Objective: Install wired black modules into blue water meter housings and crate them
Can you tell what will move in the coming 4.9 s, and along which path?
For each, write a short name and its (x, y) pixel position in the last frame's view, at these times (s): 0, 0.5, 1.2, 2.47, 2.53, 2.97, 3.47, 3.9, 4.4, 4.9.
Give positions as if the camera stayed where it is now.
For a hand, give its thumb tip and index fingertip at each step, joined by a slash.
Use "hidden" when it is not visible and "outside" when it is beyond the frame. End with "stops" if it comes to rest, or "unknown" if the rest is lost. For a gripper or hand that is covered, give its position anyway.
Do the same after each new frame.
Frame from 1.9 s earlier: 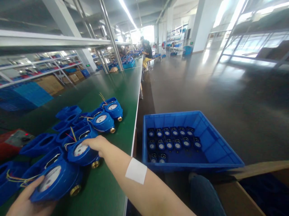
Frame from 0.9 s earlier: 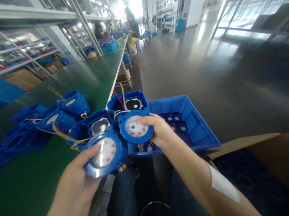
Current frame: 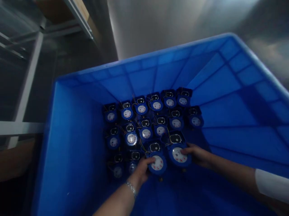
blue water meter: (178, 152) (172, 154) (171, 157) (168, 158) (169, 157) (171, 158) stops
left hand: (154, 160)/(154, 155) (153, 158)/(150, 150) (152, 161)/(149, 158) (145, 149)/(145, 143) (144, 150)/(145, 143) (88, 177)/(97, 159) unknown
right hand: (181, 153)/(177, 146) (176, 157)/(172, 148) (173, 162)/(169, 154) (170, 160)/(170, 154) (171, 158)/(172, 155) (208, 179)/(203, 162) unknown

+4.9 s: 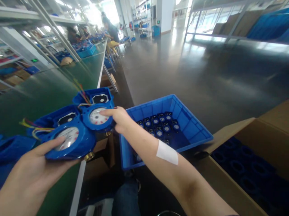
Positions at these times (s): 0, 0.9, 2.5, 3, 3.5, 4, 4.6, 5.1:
blue water meter: (68, 138) (157, 139) (184, 135) (186, 139) (177, 140) (174, 142) (178, 140) (180, 136)
blue water meter: (98, 113) (179, 134) (173, 139) stops
left hand: (65, 139)/(68, 129) (157, 139)/(157, 138) (183, 135)/(181, 133) (185, 139)/(182, 137) (175, 139)/(178, 137) (173, 142)/(175, 143) (175, 136)/(174, 136) (175, 127)/(177, 131)
right hand: (99, 114)/(101, 110) (178, 132)/(179, 132) unknown

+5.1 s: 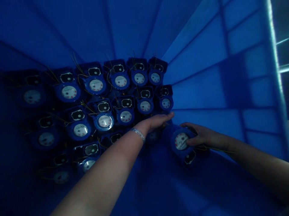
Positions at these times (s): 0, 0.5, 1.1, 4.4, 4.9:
blue water meter: (183, 144) (182, 132) (170, 124) hidden hidden
left hand: (176, 113)/(174, 121) (160, 131)/(161, 121) (154, 136)/(154, 122) unknown
right hand: (187, 142)/(177, 128) (184, 131)/(185, 123) (171, 124)/(170, 120) unknown

